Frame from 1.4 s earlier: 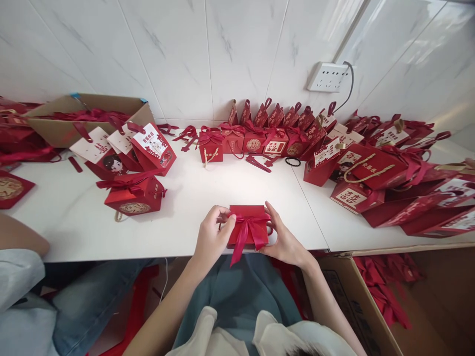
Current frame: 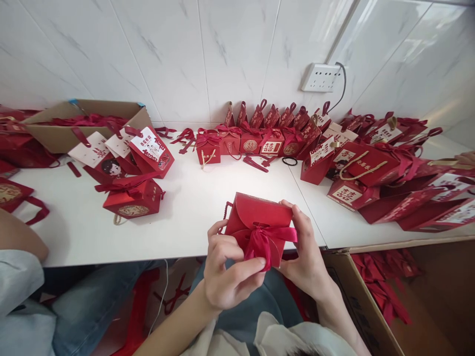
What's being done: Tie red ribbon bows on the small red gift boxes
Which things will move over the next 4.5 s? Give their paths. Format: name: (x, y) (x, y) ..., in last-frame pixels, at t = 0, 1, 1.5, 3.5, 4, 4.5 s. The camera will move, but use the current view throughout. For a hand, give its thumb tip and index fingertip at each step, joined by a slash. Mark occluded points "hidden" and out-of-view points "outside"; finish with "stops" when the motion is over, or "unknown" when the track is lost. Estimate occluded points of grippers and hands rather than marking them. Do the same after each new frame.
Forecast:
small red gift box with ribbon bow: (258, 229) (365, 220) (427, 237) outside (418, 349) hidden
left hand: (258, 261)/(263, 264) (276, 217)/(275, 220) (279, 230)/(281, 234) (284, 231)/(282, 231) (281, 232)/(284, 234) (168, 201)/(145, 196)
right hand: (263, 250)/(295, 207) (390, 241)/(337, 216) (426, 261)/(371, 235) outside unknown

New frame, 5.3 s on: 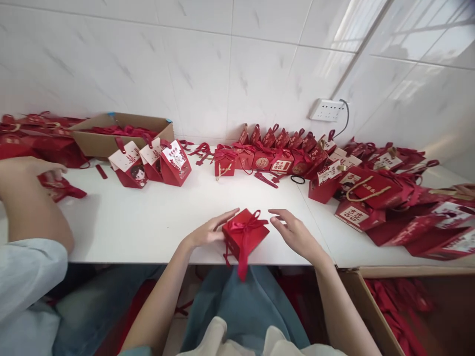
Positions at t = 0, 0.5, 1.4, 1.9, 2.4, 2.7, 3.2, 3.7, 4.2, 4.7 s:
small red gift box with ribbon and gold handle: (245, 234) (247, 229) (255, 230) (253, 227) (252, 228) (248, 227) (249, 231) (250, 230) (250, 231) (252, 236)
left hand: (231, 233)/(237, 208) (235, 227)/(226, 242) (270, 164)/(281, 159) (204, 159)/(205, 174) (261, 226)/(255, 223) (254, 222)/(256, 224) (249, 220)/(252, 224) (249, 217)/(252, 218) (249, 214)/(253, 218) (256, 225)/(255, 225)
right hand: (272, 217)/(268, 215) (269, 226)/(271, 242) (326, 154)/(297, 159) (357, 190)/(361, 229) (265, 216)/(259, 221) (262, 219)/(256, 221) (259, 219)/(258, 223) (265, 219)/(264, 220) (261, 220)/(260, 220) (263, 220)/(263, 222)

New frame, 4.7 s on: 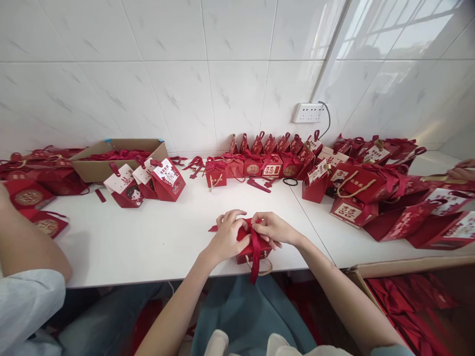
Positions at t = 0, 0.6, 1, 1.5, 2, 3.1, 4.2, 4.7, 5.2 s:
small red gift box with ribbon and gold handle: (252, 244) (258, 252) (254, 245) (251, 241) (250, 241) (252, 242) (252, 248) (252, 244) (248, 240)
left hand: (247, 233)/(246, 233) (256, 244)/(259, 238) (248, 229)/(250, 229) (224, 209)/(225, 210) (205, 203)/(204, 218) (225, 177)/(227, 186) (270, 186)/(272, 182) (256, 175)/(263, 179) (258, 185)/(266, 190)
right hand: (253, 227)/(253, 229) (259, 226)/(267, 235) (258, 241)/(267, 241) (272, 225)/(277, 227) (292, 203)/(287, 195) (300, 176)/(340, 145) (266, 167)/(302, 122) (268, 172)/(265, 183) (266, 202)/(258, 199)

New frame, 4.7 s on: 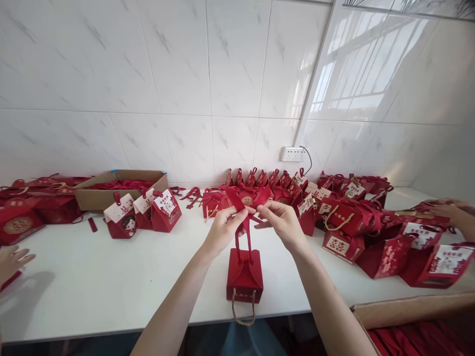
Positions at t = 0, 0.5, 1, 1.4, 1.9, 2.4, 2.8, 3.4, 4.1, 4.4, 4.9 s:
left hand: (248, 209)/(254, 212) (250, 217)/(257, 222) (243, 228)/(255, 230) (208, 236)/(212, 231) (215, 255)/(216, 252) (231, 261)/(222, 275) (228, 266)/(219, 279) (225, 265)/(218, 279) (227, 264)/(228, 268) (224, 273)/(233, 267) (240, 253)/(245, 259)
right hand: (258, 206)/(256, 215) (257, 234)/(250, 230) (253, 225)/(245, 227) (288, 235)/(295, 226) (285, 263)/(291, 258) (260, 257)/(267, 277) (259, 265)/(266, 276) (260, 265)/(263, 274) (244, 259)/(240, 259) (243, 260)/(243, 253) (243, 260)/(238, 263)

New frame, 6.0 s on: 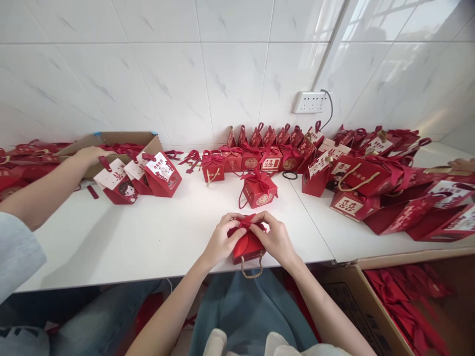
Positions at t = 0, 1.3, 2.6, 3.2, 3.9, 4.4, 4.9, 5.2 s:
left hand: (245, 227)/(248, 232) (238, 222)/(240, 240) (233, 238)/(236, 241) (235, 235)/(234, 241) (233, 234)/(230, 245) (231, 217)/(236, 209) (242, 206)/(240, 194) (223, 217)/(223, 220)
right hand: (251, 224)/(252, 225) (257, 228)/(250, 231) (253, 225)/(259, 235) (259, 226)/(265, 238) (262, 229)/(268, 239) (261, 212)/(265, 221) (247, 210)/(253, 216) (259, 202)/(260, 207)

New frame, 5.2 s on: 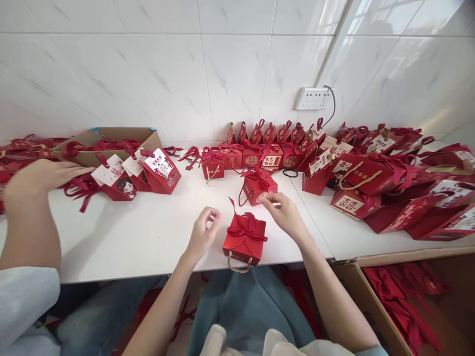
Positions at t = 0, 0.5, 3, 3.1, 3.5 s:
left hand: (223, 215)/(223, 218) (236, 234)/(238, 236) unknown
right hand: (259, 200)/(260, 205) (231, 218)/(232, 218) unknown

